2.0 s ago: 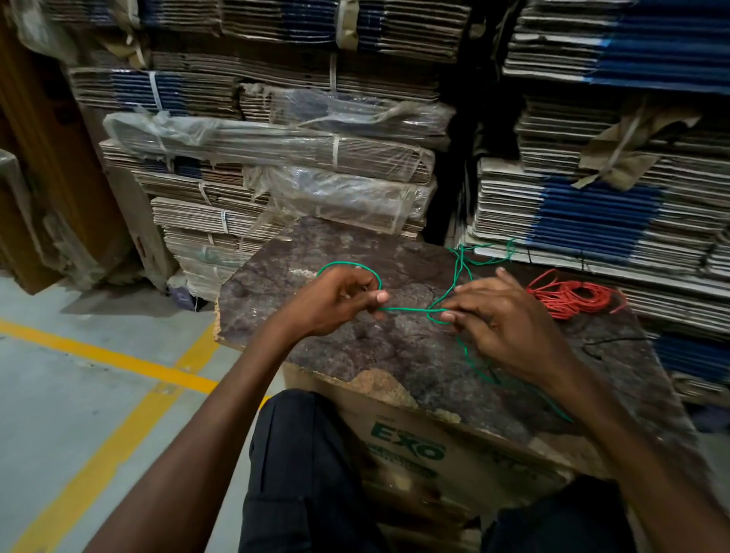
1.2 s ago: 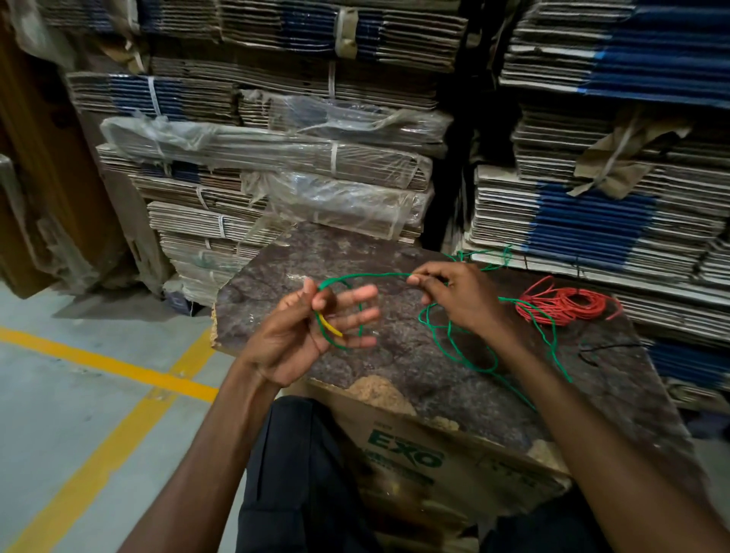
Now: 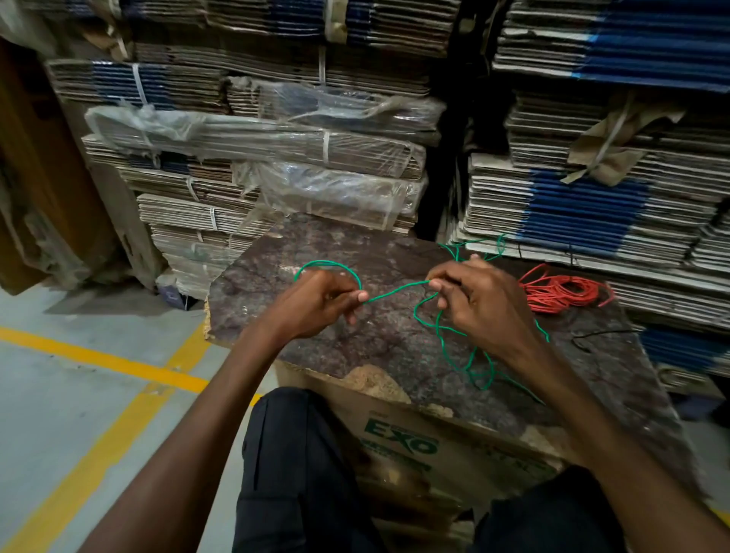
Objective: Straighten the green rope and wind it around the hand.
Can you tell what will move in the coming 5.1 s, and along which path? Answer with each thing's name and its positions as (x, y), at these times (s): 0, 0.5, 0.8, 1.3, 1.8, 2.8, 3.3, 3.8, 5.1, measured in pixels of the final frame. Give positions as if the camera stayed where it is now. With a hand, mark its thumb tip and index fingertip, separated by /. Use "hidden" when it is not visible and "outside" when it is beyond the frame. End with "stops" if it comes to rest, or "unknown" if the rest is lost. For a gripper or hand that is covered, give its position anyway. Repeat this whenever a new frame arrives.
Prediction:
green rope: (420, 284) (404, 260) (395, 259) (407, 311) (401, 301) (397, 271) (404, 311) (392, 317) (389, 302)
left hand: (367, 290)/(355, 315) (343, 296)/(338, 323) (312, 253)/(331, 276) (289, 201)/(304, 214) (362, 266)/(357, 284) (298, 251)/(322, 279) (285, 192)/(299, 210) (358, 266)/(342, 289) (281, 210)/(299, 235)
right hand: (437, 281)/(430, 282) (418, 250)/(418, 253) (406, 260)/(403, 267) (400, 328)/(409, 343) (413, 311)/(410, 311) (407, 279)/(404, 281) (401, 331)/(397, 321) (399, 326)/(393, 319) (394, 320)/(393, 322)

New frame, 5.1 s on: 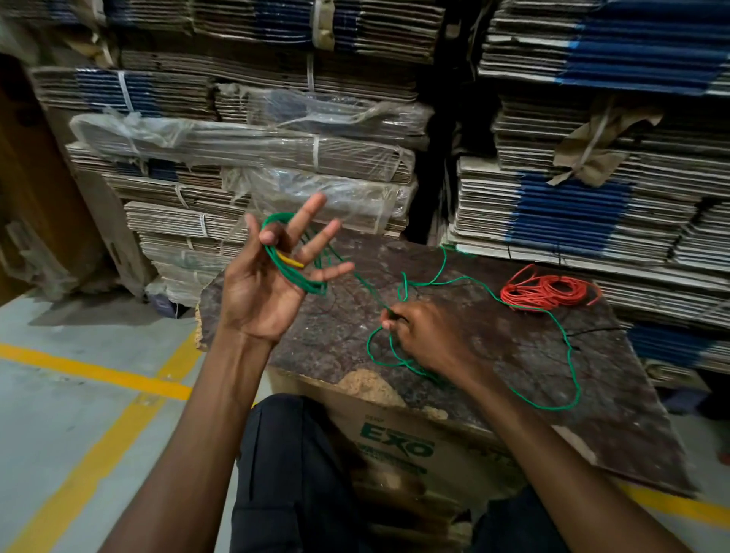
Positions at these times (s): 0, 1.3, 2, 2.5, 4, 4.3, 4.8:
green rope: (382, 306) (386, 244) (360, 287) (355, 339) (357, 267) (366, 290) (375, 310)
left hand: (271, 217)/(290, 242) (307, 281)/(302, 318) (289, 224)/(309, 259) (317, 219)/(326, 250) (280, 198)/(303, 229) (272, 185)/(297, 217) (341, 198)/(355, 233)
right hand: (387, 324)/(386, 325) (406, 238)/(406, 236) (367, 292)/(363, 297) (350, 350)/(358, 363) (363, 277)/(357, 289) (373, 301)/(366, 313) (370, 334)/(369, 329)

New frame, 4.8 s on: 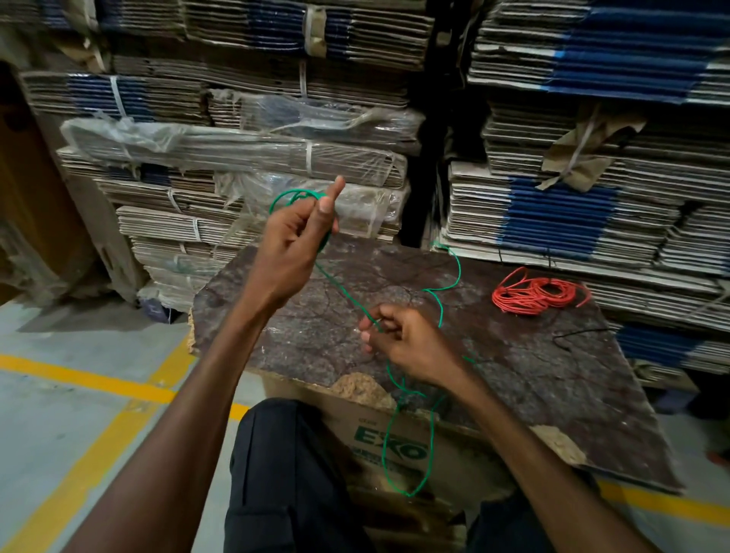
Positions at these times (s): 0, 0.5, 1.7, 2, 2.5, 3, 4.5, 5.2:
green rope: (367, 314) (379, 299) (340, 339) (369, 283) (398, 256) (342, 311) (322, 283) (337, 286)
left hand: (332, 203)/(346, 238) (332, 271)/(308, 290) (282, 251)/(288, 279) (269, 243)/(273, 273) (223, 246)/(239, 270) (261, 257)/(268, 290) (247, 246)/(260, 277) (214, 192)/(244, 218)
right hand: (362, 337)/(361, 332) (393, 315)/(394, 308) (367, 321)/(360, 311) (423, 268)/(429, 279) (474, 245)/(474, 246) (365, 288)/(355, 273) (339, 290)/(325, 291) (343, 319)/(351, 326)

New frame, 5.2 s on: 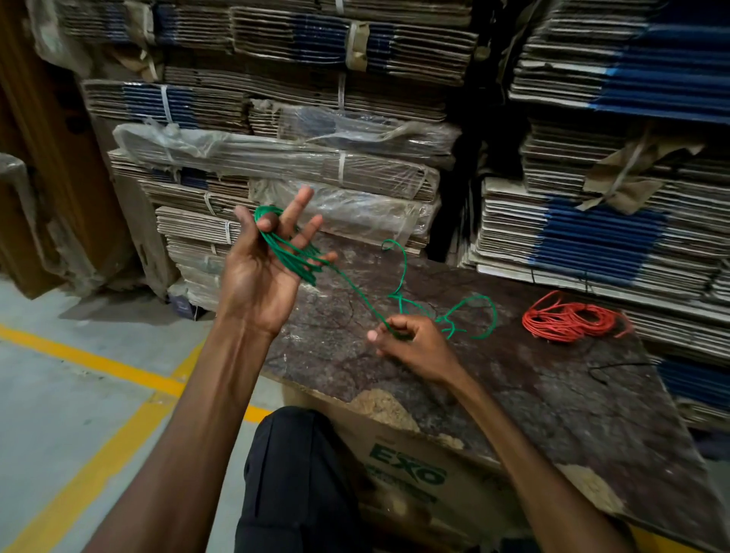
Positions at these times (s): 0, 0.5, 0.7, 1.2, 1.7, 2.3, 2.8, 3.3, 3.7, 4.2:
green rope: (365, 301) (370, 312) (378, 312) (397, 299) (396, 289) (393, 266) (387, 285) (379, 274) (380, 270) (373, 276)
left hand: (253, 202)/(280, 229) (295, 196)/(316, 223) (338, 259)/(319, 279) (357, 315)/(349, 354) (285, 274)/(297, 303) (265, 274)/(280, 297) (238, 269)/(253, 291) (227, 274)/(243, 297) (240, 271)/(255, 296) (258, 281)/(272, 307)
right hand: (368, 334)/(375, 341) (390, 339)/(394, 341) (416, 328)/(419, 321) (421, 278)/(422, 275) (432, 302)/(433, 278) (458, 258)/(457, 254) (454, 292)/(453, 250) (464, 242)/(464, 272) (463, 246)/(457, 251) (423, 275)/(439, 264)

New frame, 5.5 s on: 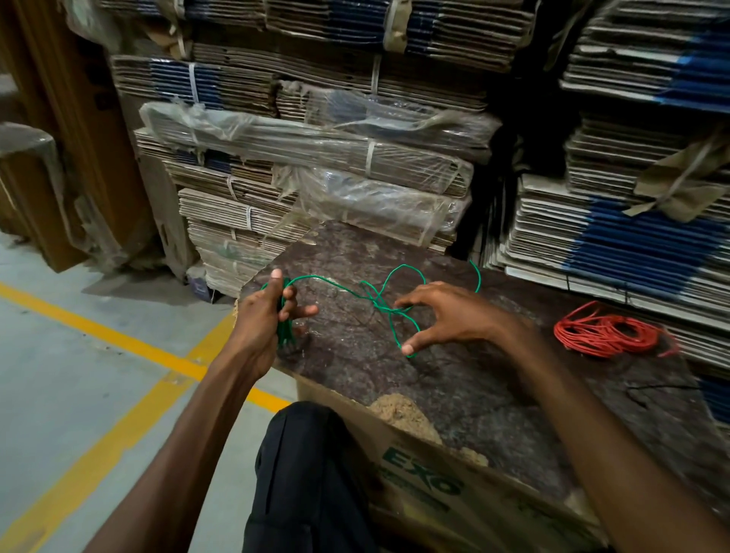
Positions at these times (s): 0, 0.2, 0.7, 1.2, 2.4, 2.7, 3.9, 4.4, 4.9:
green rope: (376, 300) (388, 296) (389, 292) (396, 297) (381, 275) (388, 273) (381, 287) (407, 292) (432, 277)
left hand: (279, 271)/(290, 301) (284, 270)/(293, 300) (285, 270)/(297, 302) (294, 271)/(304, 302) (261, 271)/(275, 300) (231, 269)/(245, 295) (302, 277)/(304, 312) stops
right hand: (402, 352)/(394, 305) (409, 347)/(401, 301) (418, 321)/(397, 304) (420, 324)/(414, 309) (453, 270)/(482, 289) (537, 271)/(521, 277) (398, 275)/(394, 263) (428, 293)/(425, 287) (485, 279)/(482, 282)

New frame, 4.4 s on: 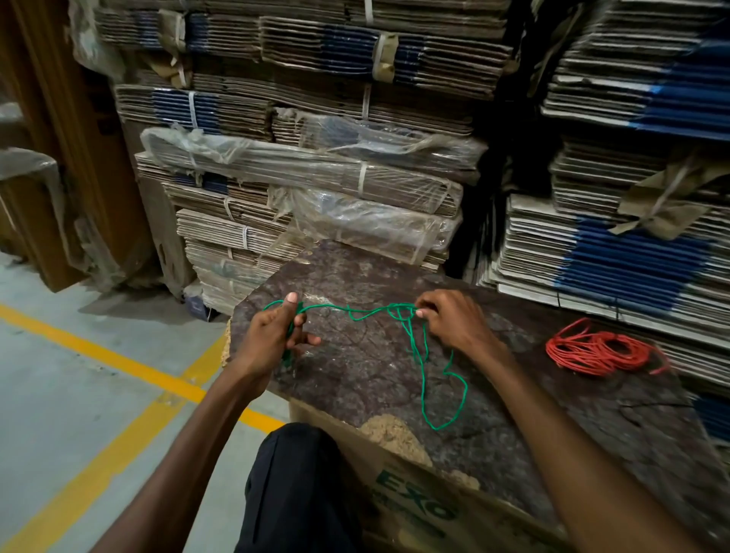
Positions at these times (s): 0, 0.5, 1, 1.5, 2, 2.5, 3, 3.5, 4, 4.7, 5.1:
green rope: (397, 311) (422, 296) (404, 312) (402, 299) (393, 283) (362, 303) (354, 298) (390, 292) (405, 302) (406, 323) (405, 324)
left hand: (294, 295)/(297, 330) (290, 298)/(295, 330) (308, 303)/(309, 337) (292, 302)/(294, 333) (284, 298)/(287, 330) (291, 300)/(293, 333) (267, 289)/(273, 320) (261, 294)/(269, 306) (265, 292)/(274, 302) (300, 295)/(307, 319) (300, 295)/(306, 322)
right hand: (419, 312)/(416, 305) (475, 298)/(472, 301) (429, 294)/(422, 283) (446, 304)/(448, 300) (470, 287)/(482, 286) (367, 316)/(368, 310) (358, 311)/(361, 313) (422, 309)/(422, 305) (476, 307)/(478, 310) (435, 295)/(439, 293) (422, 315)/(412, 311)

